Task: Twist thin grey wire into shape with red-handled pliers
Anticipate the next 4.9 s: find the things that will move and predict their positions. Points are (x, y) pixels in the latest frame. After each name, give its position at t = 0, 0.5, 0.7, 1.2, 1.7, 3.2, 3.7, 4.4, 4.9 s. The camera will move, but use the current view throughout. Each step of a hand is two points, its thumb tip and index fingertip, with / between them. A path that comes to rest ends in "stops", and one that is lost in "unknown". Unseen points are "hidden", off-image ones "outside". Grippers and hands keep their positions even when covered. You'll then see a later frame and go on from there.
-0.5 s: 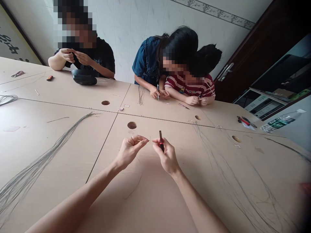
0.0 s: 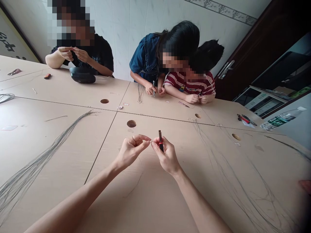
thin grey wire strand: (143, 168) (143, 169) (143, 169) (143, 169) (143, 171) (126, 165) (135, 155) (146, 143) (137, 195)

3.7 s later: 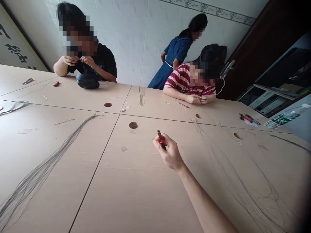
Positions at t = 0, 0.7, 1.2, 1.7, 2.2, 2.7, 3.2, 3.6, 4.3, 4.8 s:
thin grey wire strand: (137, 153) (147, 142) (138, 185) (132, 161) (154, 141) (149, 151) (136, 157) (140, 141) (138, 165) (138, 165)

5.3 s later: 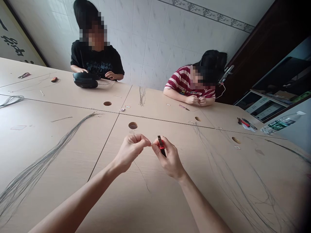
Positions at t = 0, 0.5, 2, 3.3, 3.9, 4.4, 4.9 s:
red-handled pliers: (161, 146) (161, 143) (157, 143) (156, 144) (151, 148) stops
thin grey wire strand: (138, 168) (139, 168) (149, 172) (145, 169) (144, 173) (144, 173) (143, 169)
left hand: (149, 142)/(147, 148) (145, 140)/(144, 143) (152, 136)/(150, 143) (154, 145)/(137, 152) (146, 150)/(132, 160) (145, 150)/(133, 158) (147, 148)/(149, 144)
right hand: (154, 145)/(157, 150) (156, 144)/(156, 146) (159, 149)/(157, 151) (158, 148)/(155, 150) (153, 151)/(151, 153) (154, 151)/(152, 154) (155, 153)/(151, 153)

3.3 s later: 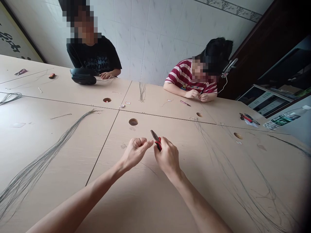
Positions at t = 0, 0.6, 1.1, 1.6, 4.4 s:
red-handled pliers: (157, 140) (152, 144) (153, 144) (153, 145) (158, 125)
thin grey wire strand: (146, 166) (145, 170) (145, 170) (144, 166) (109, 154)
left hand: (154, 141)/(138, 149) (146, 147)/(132, 156) (146, 147)/(133, 155) (148, 145)/(149, 141) (138, 112)/(142, 113)
right hand: (158, 144)/(156, 146) (154, 147)/(152, 150) (155, 147)/(153, 151) (156, 149)/(152, 150) (154, 127)/(155, 130)

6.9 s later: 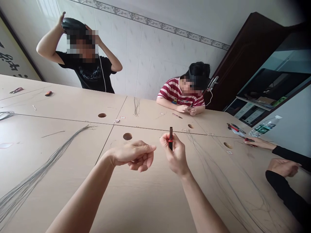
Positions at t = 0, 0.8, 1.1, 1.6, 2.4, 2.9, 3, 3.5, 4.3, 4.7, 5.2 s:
red-handled pliers: (171, 139) (160, 148) (158, 148) (161, 145) (159, 147) (159, 147) (159, 147) (162, 144) (157, 143) stops
thin grey wire strand: (158, 145) (135, 134) (136, 137) (125, 168) (129, 168) (130, 169) (130, 169) (131, 170) (135, 168) (137, 170) hidden
left hand: (156, 147)/(146, 167) (109, 111)/(128, 99) (121, 108)/(136, 104) (152, 132)/(148, 147) (146, 143)/(145, 149) (146, 142)/(146, 148) (147, 142)/(146, 148) (150, 140)/(150, 146) (147, 136)/(145, 139) (151, 138)/(148, 142) (152, 139)/(150, 144)
right hand: (162, 138)/(164, 143) (151, 147)/(153, 154) (151, 147)/(153, 152) (155, 144)/(156, 148) (153, 145)/(154, 149) (153, 144)/(154, 148) (153, 144)/(154, 148) (156, 143)/(156, 145) (157, 151)/(156, 149) (158, 151)/(158, 150) (157, 149)/(159, 152)

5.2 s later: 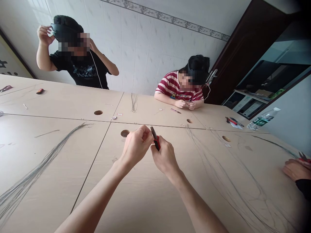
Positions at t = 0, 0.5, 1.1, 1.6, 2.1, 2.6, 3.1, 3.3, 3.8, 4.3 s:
red-handled pliers: (155, 138) (154, 140) (150, 141) (148, 143) (148, 144) (145, 147) (150, 141) (152, 142) (151, 145) (151, 145)
thin grey wire strand: hidden hidden hidden hidden hidden (128, 163) (128, 165) (128, 168) (129, 170) (130, 171)
left hand: (149, 135)/(147, 141) (149, 138)/(141, 144) (146, 140)/(134, 147) (144, 142)/(132, 150) (143, 143)/(130, 150) (137, 140)/(137, 148) (137, 141)/(136, 149) (138, 142)/(138, 151) (137, 146)/(139, 147) (138, 146)/(138, 150)
right hand: (155, 146)/(157, 148) (155, 145)/(156, 148) (152, 147)/(153, 149) (150, 148)/(152, 150) (150, 149)/(153, 151) (147, 152)/(145, 154) (142, 145)/(146, 152) (143, 146)/(146, 152) (144, 146)/(147, 150) (145, 146)/(147, 150)

